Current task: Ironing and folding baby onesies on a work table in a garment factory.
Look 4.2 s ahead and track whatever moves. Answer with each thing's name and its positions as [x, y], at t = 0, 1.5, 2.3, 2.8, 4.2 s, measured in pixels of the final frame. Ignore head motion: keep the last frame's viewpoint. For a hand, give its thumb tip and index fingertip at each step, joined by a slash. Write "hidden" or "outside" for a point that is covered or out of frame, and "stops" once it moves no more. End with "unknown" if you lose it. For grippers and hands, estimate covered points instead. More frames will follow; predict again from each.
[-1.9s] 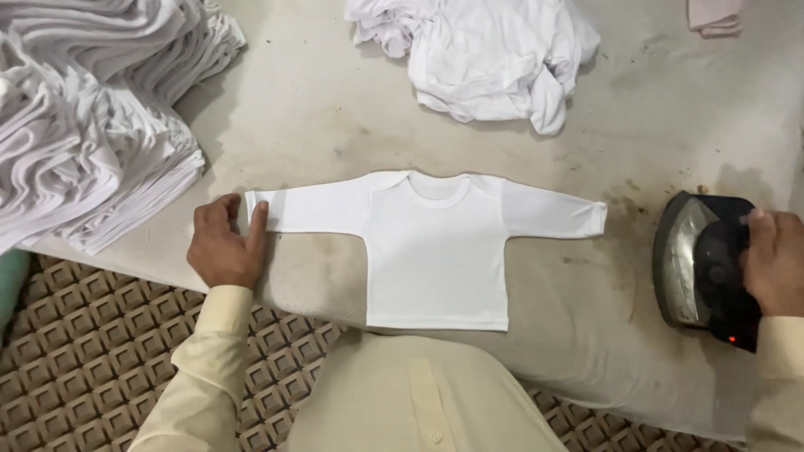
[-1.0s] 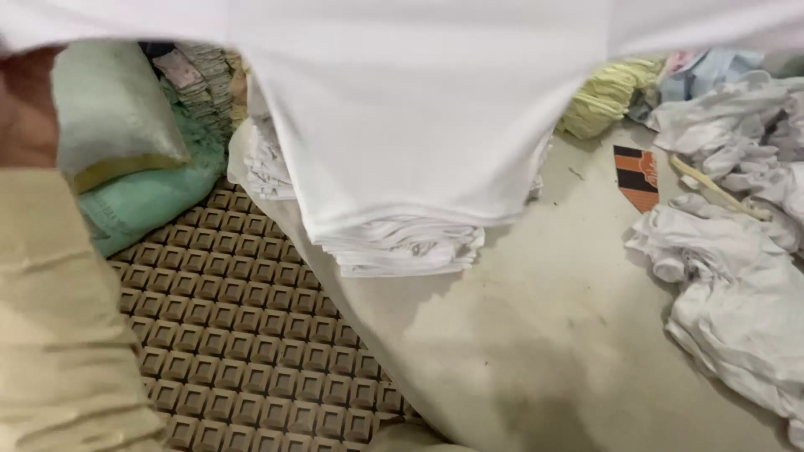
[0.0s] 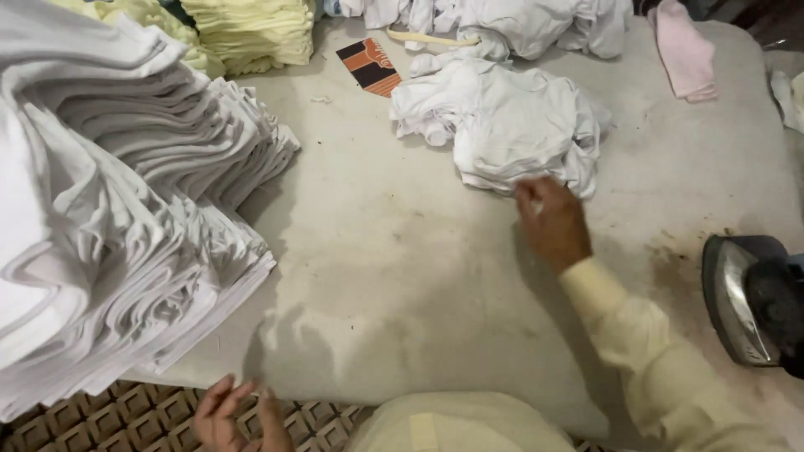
white long-sleeved baby shirt: [521, 132] [434, 394] [426, 419] [564, 391] [478, 320]
left hand: [275, 383]/[265, 375] outside outside outside [401, 233]/[394, 215]
right hand: [517, 195]/[514, 192] outside outside/[477, 448] [650, 412]/[623, 355] [513, 242]/[513, 218]

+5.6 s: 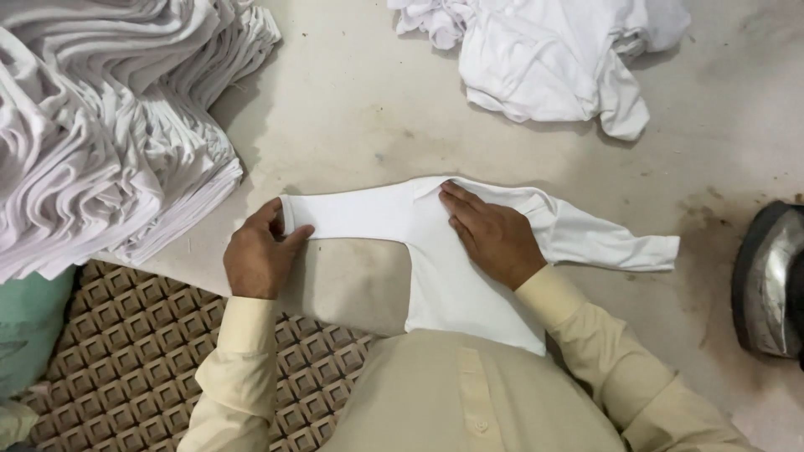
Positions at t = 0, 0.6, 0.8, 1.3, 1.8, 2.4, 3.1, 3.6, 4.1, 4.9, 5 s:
white long-sleeved baby shirt: [462, 266] [480, 267] [478, 269] [486, 273] [493, 265] [492, 264] [486, 260] [478, 258] [478, 258] [472, 264] [468, 262]
black and silver steam iron: [774, 282] [774, 282] [774, 282] [774, 282] [774, 282] [774, 282] [774, 282] outside [664, 259] [491, 207] [463, 202]
left hand: [309, 227]/[278, 201] [468, 241]/[445, 185] [452, 353]/[455, 299] [517, 212]/[535, 197] [523, 195]/[521, 180] [525, 185]/[522, 176] [578, 251]/[558, 191] [571, 251]/[557, 187] [567, 250]/[556, 185] [294, 223]/[297, 205] [290, 224]/[288, 208]
right hand: [457, 218]/[442, 197] [415, 349]/[417, 338] [504, 346]/[506, 316] [663, 246]/[678, 225] [677, 254]/[686, 222] [679, 246]/[676, 229] [599, 260]/[638, 226] [759, 266]/outside [661, 225]/[665, 203] [458, 218]/[454, 191] [431, 221]/[426, 196]

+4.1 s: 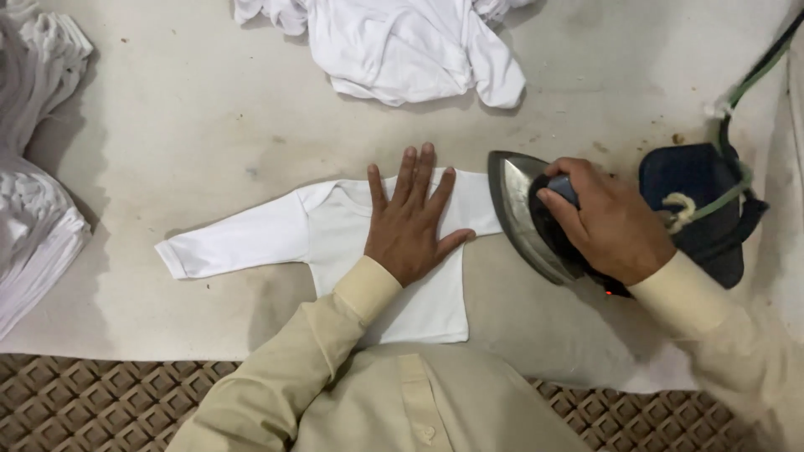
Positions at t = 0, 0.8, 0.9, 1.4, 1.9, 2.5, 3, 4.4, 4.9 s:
white long-sleeved baby shirt: [387, 261] [378, 271] [374, 270] [376, 275] [376, 275] [376, 275] [376, 275] [33, 169] outside
black and silver steam iron: [565, 226] [382, 209] [351, 209] [189, 267] [344, 317] [379, 341] [500, 348] hidden hidden
left hand: [472, 236]/[450, 171] [171, 267]/[173, 245] [168, 269]/[166, 248] [88, 297]/[73, 288] [113, 288]/[89, 281] [128, 282]/[100, 276] [126, 281]/[103, 276] unknown
right hand: [550, 199]/[553, 174] [345, 232]/[334, 204] [316, 241]/[306, 215] [110, 290]/[116, 258] [294, 322]/[292, 286] [334, 382]/[319, 354] [480, 344]/[480, 312] outside outside

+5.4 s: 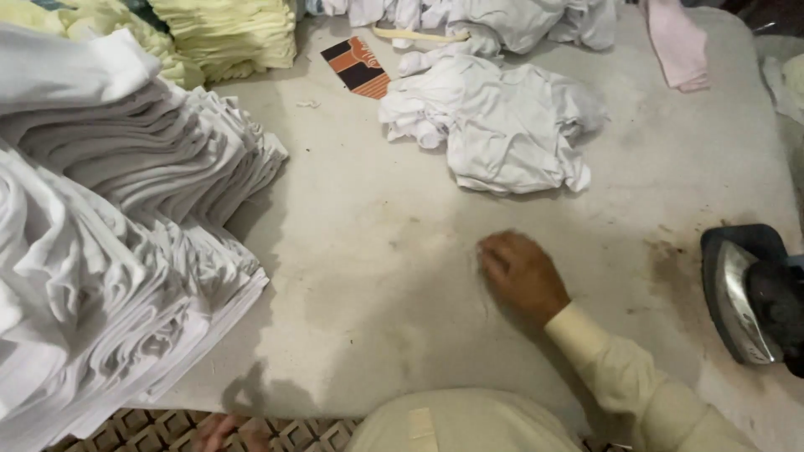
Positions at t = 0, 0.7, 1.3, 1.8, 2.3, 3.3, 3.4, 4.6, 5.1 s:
white long-sleeved baby shirt: [515, 132] [491, 188] [440, 418] [423, 416] [520, 444] [524, 324] [524, 324] [510, 323] [520, 314]
right hand: [485, 256]/[480, 245] [503, 265]/[519, 255] outside outside/[544, 442] outside [608, 332]/[593, 318] [607, 268]/[592, 246] [486, 280]/[474, 259] [464, 403]/[465, 392]

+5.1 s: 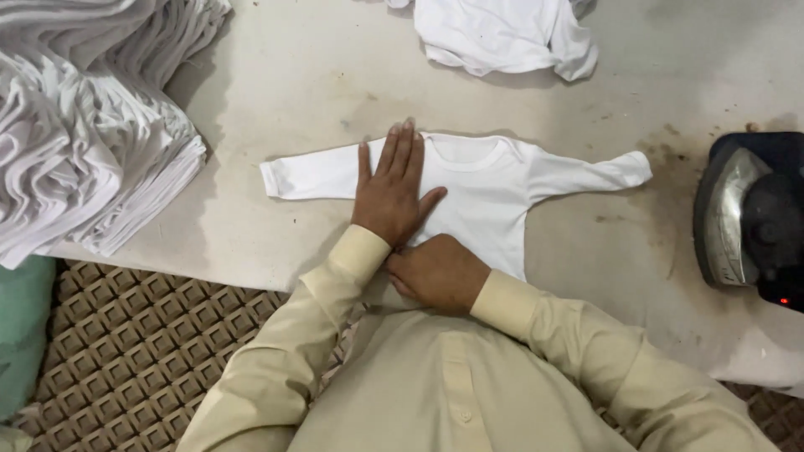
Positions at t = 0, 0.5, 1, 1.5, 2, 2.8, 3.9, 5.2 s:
white long-sleeved baby shirt: [465, 213] [456, 228] [464, 227] [460, 231] [466, 218] [463, 222] [462, 217] [456, 218]
black and silver steam iron: [758, 229] [758, 229] [758, 229] [758, 229] [758, 229] [758, 229] [640, 205] [501, 142]
left hand: [445, 187]/[420, 139] [430, 290]/[432, 258] [489, 162]/[494, 149] [496, 146]/[494, 147] [489, 144]/[489, 141] [545, 196]/[530, 144] [532, 190]/[524, 132] [290, 190]/[279, 183]
right hand: [394, 293]/[399, 284] [542, 280]/[541, 257] [652, 160]/[709, 139] [622, 183]/[638, 157] [638, 184]/[639, 164] [558, 201]/[599, 158] [614, 182]/[617, 167] [492, 134]/[511, 102]

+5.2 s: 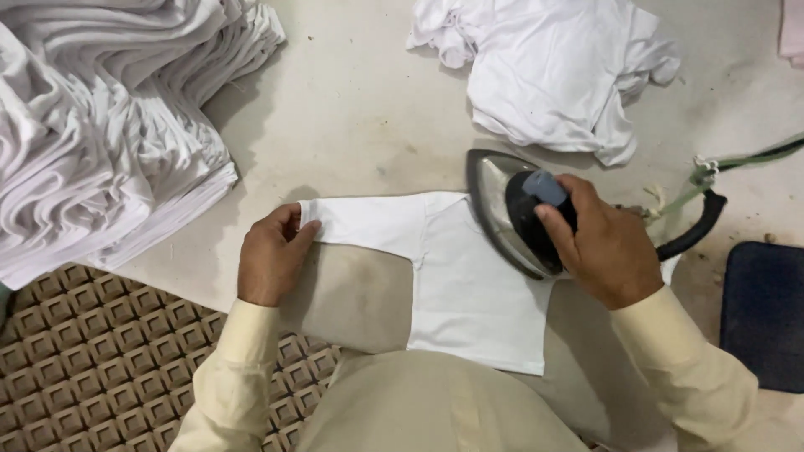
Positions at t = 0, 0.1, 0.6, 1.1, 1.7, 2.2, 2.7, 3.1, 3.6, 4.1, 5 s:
white long-sleeved baby shirt: [480, 282] [478, 283] [477, 288] [477, 288] [477, 288] [477, 288] [477, 288] [477, 288] [477, 288] [484, 283] [279, 290]
black and silver steam iron: [540, 220] [505, 230] [370, 231] [371, 282] [441, 205] [456, 288] [466, 391] [564, 276] [741, 450] [785, 354] hidden
left hand: [316, 228]/[305, 216] [306, 228]/[297, 209] [258, 232]/[250, 213] [234, 238]/[228, 226] [271, 236]/[258, 225] [283, 241]/[269, 231] [277, 241]/[265, 232] [480, 334]/[465, 276] [478, 335]/[473, 278] [331, 205]/[316, 203] outside
right hand: [537, 216]/[558, 187] [505, 238]/[518, 201] [337, 247]/[340, 206] [340, 259]/[366, 233] [432, 157]/[460, 136] [460, 246]/[487, 218] [452, 395]/[456, 351] [578, 236]/[605, 213] [760, 385]/[749, 382] [623, 253]/[637, 222] [514, 225]/[510, 217]

